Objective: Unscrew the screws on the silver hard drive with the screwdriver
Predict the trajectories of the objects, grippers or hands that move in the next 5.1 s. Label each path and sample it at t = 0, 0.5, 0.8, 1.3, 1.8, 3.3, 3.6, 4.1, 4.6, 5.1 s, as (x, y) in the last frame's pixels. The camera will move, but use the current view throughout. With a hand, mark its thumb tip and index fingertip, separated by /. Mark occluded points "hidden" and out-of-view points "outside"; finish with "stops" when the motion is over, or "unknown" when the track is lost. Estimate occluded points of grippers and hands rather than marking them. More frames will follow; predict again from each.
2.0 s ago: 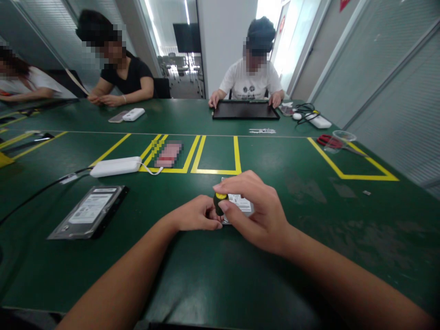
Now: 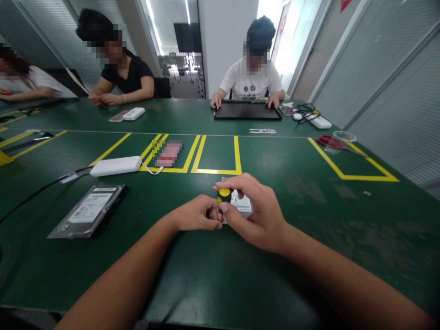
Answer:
black and yellow screwdriver: (223, 201) (224, 201) (225, 200) (226, 199) (238, 186) (280, 188) (280, 187) (282, 188) (284, 190) (288, 199)
left hand: (222, 226)/(225, 217) (223, 227)/(229, 215) (221, 228)/(226, 216) (221, 228)/(221, 219) (221, 229)/(215, 219) (233, 216)/(235, 205) (244, 225)/(248, 211) (242, 226)/(248, 215) (241, 226)/(249, 216) (238, 227)/(248, 215)
right hand: (226, 206)/(217, 190) (224, 207)/(218, 191) (221, 210)/(218, 193) (220, 208)/(219, 196) (232, 191)/(233, 182) (279, 203)/(271, 191) (278, 206)/(271, 193) (284, 209)/(277, 200) (287, 209)/(278, 198) (324, 207)/(325, 206)

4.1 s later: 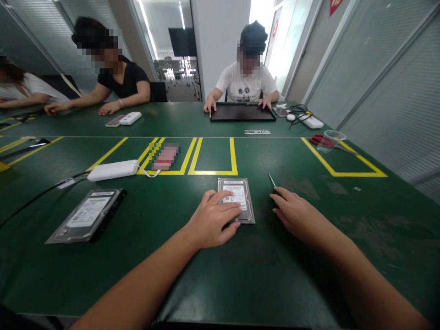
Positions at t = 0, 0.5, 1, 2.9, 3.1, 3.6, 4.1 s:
black and yellow screwdriver: (274, 186) (276, 188) (280, 196) stops
right hand: (277, 207)/(271, 198) (280, 207)/(272, 196) (315, 203)/(317, 203) (364, 189)/(363, 196) (360, 185)/(362, 192) (265, 207)/(264, 210) (251, 214)/(250, 217)

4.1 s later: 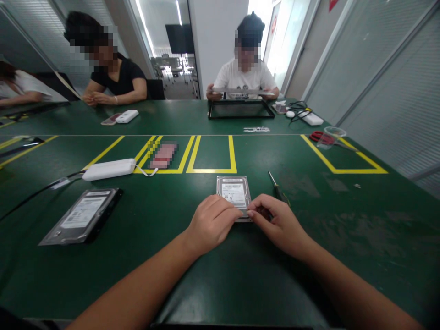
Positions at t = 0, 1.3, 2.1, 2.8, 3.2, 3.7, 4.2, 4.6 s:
left hand: (236, 216)/(241, 216) (240, 223)/(244, 222) (242, 223)/(247, 222) (248, 218)/(253, 218) (258, 220)/(256, 221) stops
right hand: (251, 212)/(250, 216) (250, 221)/(244, 225) (260, 207)/(253, 206) (264, 204)/(258, 202) (264, 203)/(258, 202) (265, 203)/(259, 203) (265, 203)/(260, 203) (267, 200)/(261, 200)

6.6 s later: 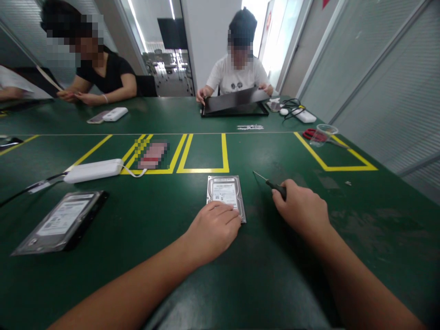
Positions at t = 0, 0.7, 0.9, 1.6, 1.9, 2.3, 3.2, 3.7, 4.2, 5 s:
black and yellow screwdriver: (276, 188) (287, 175) (284, 168) (266, 189) (260, 196) (260, 196) (258, 201) (259, 201) (255, 201) (259, 203)
right hand: (276, 191)/(283, 193) (294, 172)/(295, 169) (293, 162)/(292, 157) (264, 191)/(277, 164) (257, 200)/(267, 175) (257, 200)/(265, 176) (260, 207)/(259, 185) (250, 206)/(257, 188) (258, 205)/(252, 183) (253, 211)/(259, 190)

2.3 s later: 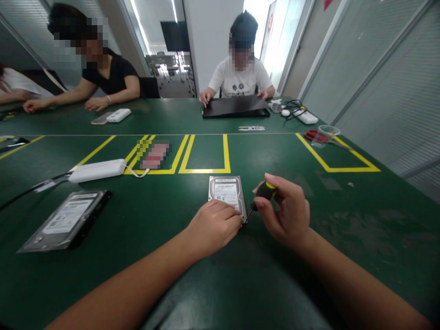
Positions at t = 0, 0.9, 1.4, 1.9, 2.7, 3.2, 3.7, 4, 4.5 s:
right hand: (258, 200)/(267, 176) (261, 207)/(261, 184) (251, 206)/(259, 188) (259, 205)/(253, 183) (255, 210)/(260, 189) (260, 206)/(257, 183) (264, 204)/(265, 182) (258, 199)/(265, 179) (263, 202)/(265, 181)

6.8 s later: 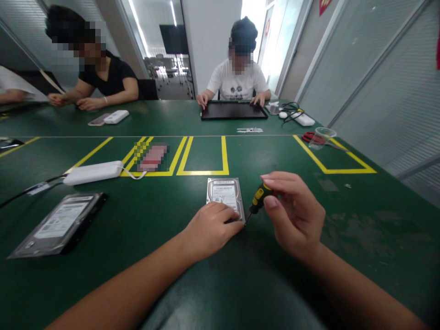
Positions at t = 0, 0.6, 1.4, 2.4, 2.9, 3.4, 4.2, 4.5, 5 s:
right hand: (267, 201)/(266, 185) (267, 201)/(264, 186) (272, 201)/(262, 189) (254, 205)/(261, 188) (256, 203)/(259, 189) (255, 204)/(255, 189) (262, 202)/(255, 186) (260, 202)/(256, 186) (263, 203)/(257, 185)

